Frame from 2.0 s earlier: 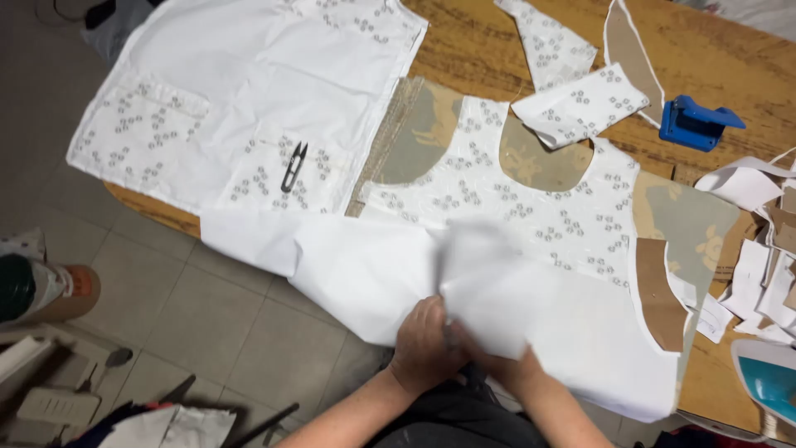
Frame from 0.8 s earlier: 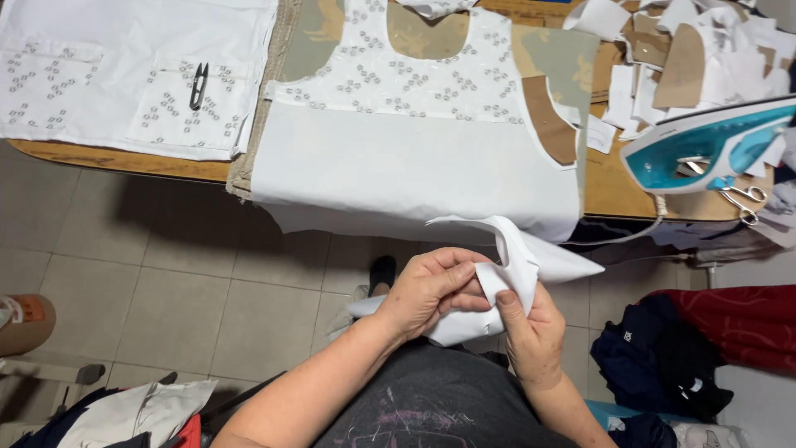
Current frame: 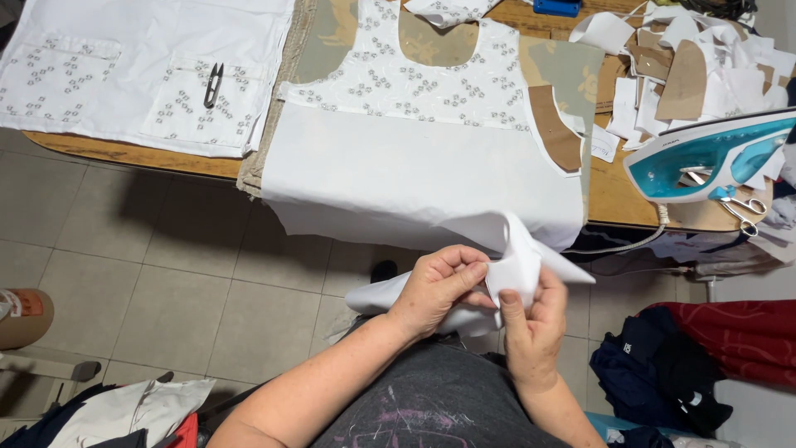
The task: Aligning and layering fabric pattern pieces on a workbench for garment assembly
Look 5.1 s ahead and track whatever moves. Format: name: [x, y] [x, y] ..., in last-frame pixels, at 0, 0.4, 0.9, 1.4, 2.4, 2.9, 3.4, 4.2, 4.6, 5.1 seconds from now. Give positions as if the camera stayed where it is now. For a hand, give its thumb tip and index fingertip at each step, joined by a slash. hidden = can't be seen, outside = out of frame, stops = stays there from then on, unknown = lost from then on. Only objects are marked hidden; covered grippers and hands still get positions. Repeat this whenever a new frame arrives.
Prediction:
plain white bodice fabric panel: [504, 268] [504, 260] [497, 273] [472, 254] [433, 115] [423, 112] [424, 117] [429, 120] [429, 113] [423, 123]
curved brown and white facing pattern piece: [555, 129] [555, 129] [555, 129] [555, 129] [555, 129] [555, 129] [555, 129] [555, 129] [555, 129] [541, 116]
left hand: [484, 268]/[489, 268] [491, 282]/[496, 278] [430, 239]/[441, 235] [236, 173]/[238, 173] [277, 78]/[277, 83] [282, 119]/[273, 133] [282, 114]/[276, 124] [280, 138]/[271, 138] [279, 137]/[273, 141] [285, 134]/[272, 131]
right hand: [509, 295]/[535, 267] [496, 289]/[499, 274] [584, 271]/[578, 272] [759, 285]/[732, 297] [596, 112]/[588, 119] [555, 164]/[567, 169] [560, 163]/[572, 168] [568, 194]/[574, 202] [571, 192]/[579, 191] [543, 109]/[556, 96]

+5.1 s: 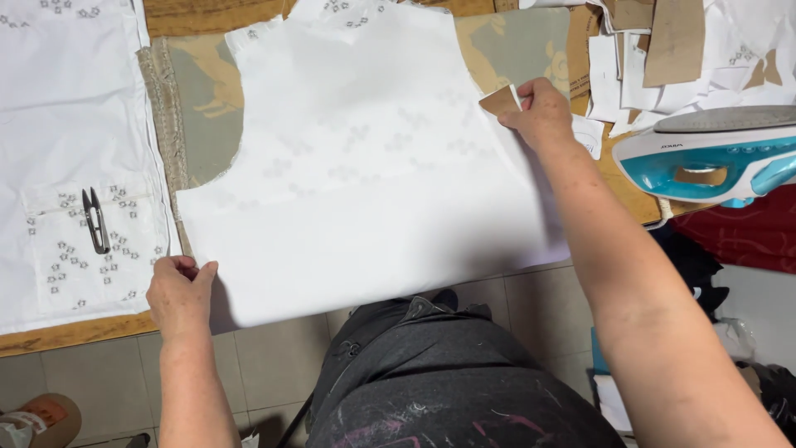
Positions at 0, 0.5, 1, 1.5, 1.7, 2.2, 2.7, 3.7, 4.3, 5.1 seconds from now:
plain white bodice fabric panel: [367, 174] [369, 175] [366, 169] [370, 184] [377, 206] [376, 215] [374, 204] [366, 189] [365, 178] [367, 180]
bodice panel with floral yoke: [367, 156] [367, 156] [369, 153] [369, 163] [375, 184] [379, 190] [435, 38] stops
curved brown and white facing pattern piece: [502, 103] [658, 8] [655, 39] [655, 39] [655, 39] [655, 39] hidden hidden hidden hidden
left hand: [210, 265]/[192, 269] [212, 264]/[203, 265] [210, 258]/[194, 270] [200, 265]/[193, 273] [199, 298]/[192, 304] [216, 312]/[213, 304] [283, 275]/[249, 252] [336, 178]/[307, 129] [284, 102]/[253, 80] [276, 91]/[259, 85]
right hand: [506, 121]/[519, 98] [728, 7]/[721, 8] [527, 174]/[564, 148] [550, 193]/[568, 204] [565, 221]/[574, 227] [541, 211]/[557, 196] [530, 193]/[551, 185] [383, 182]/[371, 134] [413, 69]/[421, 39] [425, 54]/[439, 48]

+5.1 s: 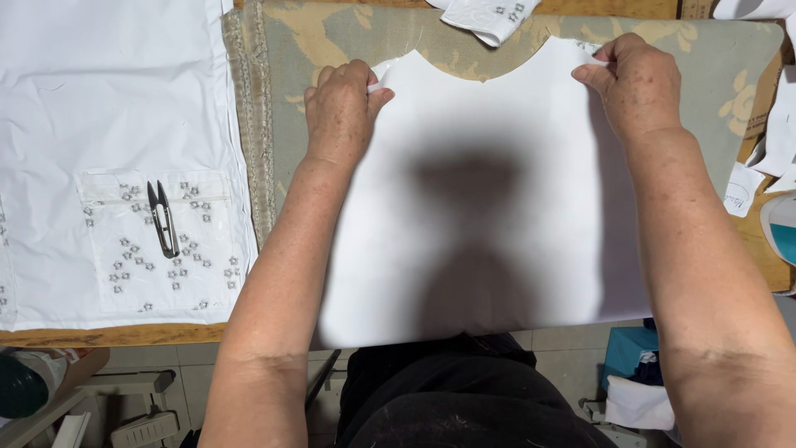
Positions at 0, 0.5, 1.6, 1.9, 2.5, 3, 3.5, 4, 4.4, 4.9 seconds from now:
left hand: [388, 96]/[370, 88] [388, 95]/[366, 89] [383, 90]/[362, 88] [438, 185]/[420, 141] [465, 176]/[443, 110] [376, 98]/[366, 81] [367, 102]/[352, 94] [365, 95]/[342, 68] [366, 100]/[345, 83] [364, 98]/[340, 83]
right hand: [579, 73]/[601, 68] [573, 71]/[603, 64] [573, 60]/[604, 61] [483, 209]/[508, 158] [509, 153]/[520, 89] [618, 84]/[637, 67] [596, 87]/[617, 67] [605, 76]/[622, 57] [611, 76]/[627, 54] [609, 62]/[637, 47]

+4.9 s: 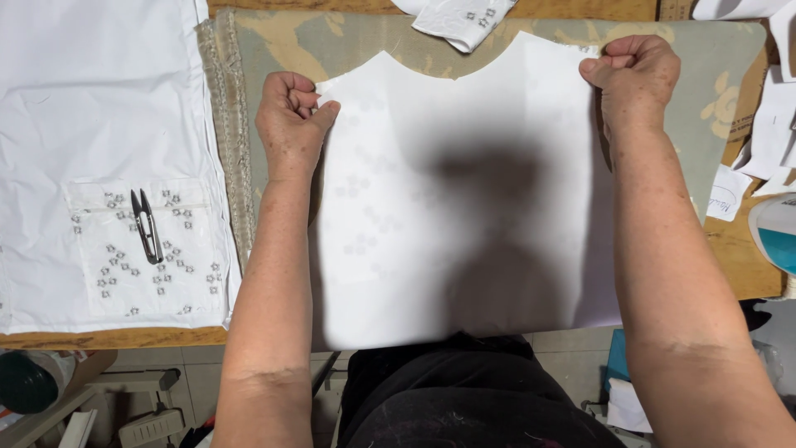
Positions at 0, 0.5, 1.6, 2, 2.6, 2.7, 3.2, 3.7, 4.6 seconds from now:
plain white bodice fabric panel: [454, 212] [458, 213] [459, 217] [460, 219] [459, 220] [461, 219] [461, 226] [460, 243] [464, 251]
left hand: [335, 105]/[309, 91] [336, 102]/[308, 88] [339, 114]/[318, 94] [342, 116]/[321, 99] [340, 118]/[321, 96] [340, 118]/[320, 96] [423, 207]/[424, 169] [446, 378]/[440, 344] [746, 191]/[744, 178]
right hand: [583, 64]/[611, 49] [579, 68]/[611, 54] [578, 77]/[607, 53] [578, 82]/[605, 56] [578, 85]/[607, 56] [577, 86]/[605, 56] [476, 225]/[487, 186] [533, 345]/[554, 307] [697, 382]/[695, 371]

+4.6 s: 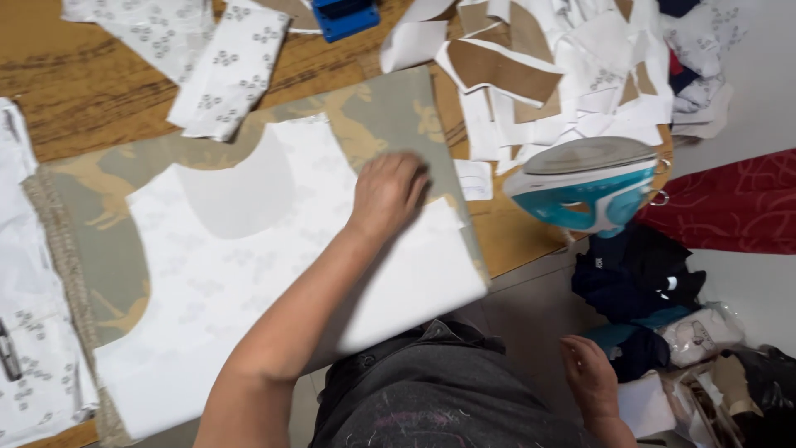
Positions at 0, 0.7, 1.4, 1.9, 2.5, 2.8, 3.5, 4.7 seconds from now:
plain white bodice fabric panel: [267, 286] [267, 286] [267, 286] [267, 286] [267, 286] [267, 286] [267, 286] [291, 277]
curved brown and white facing pattern piece: [500, 72] [520, 43] [384, 308] [361, 367] [277, 313] [246, 269] [239, 260] [390, 142]
left hand: [424, 177]/[420, 168] [490, 39]/[487, 33] [363, 347]/[352, 351] [299, 417]/[305, 406] [213, 332]/[205, 317] [162, 268]/[146, 254] [147, 264]/[138, 254] [153, 206]/[137, 188]
right hand: [562, 350]/[561, 341] [605, 326]/[599, 319] [435, 315]/[431, 286] [352, 337]/[348, 297] [294, 306]/[305, 284] [265, 270]/[276, 251] [252, 268]/[265, 247] [309, 157]/[304, 144]

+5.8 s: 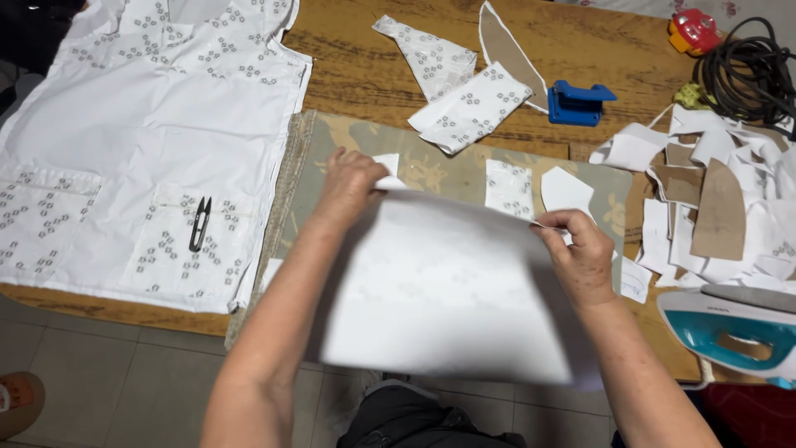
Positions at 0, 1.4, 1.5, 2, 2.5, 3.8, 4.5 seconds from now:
plain white bodice fabric panel: [448, 286] outside outside [502, 439] outside outside outside
left hand: [383, 194]/[385, 179] outside outside [398, 395]/[392, 390] outside outside outside
right hand: [538, 225]/[545, 225] outside outside [611, 425]/[633, 409] outside outside outside

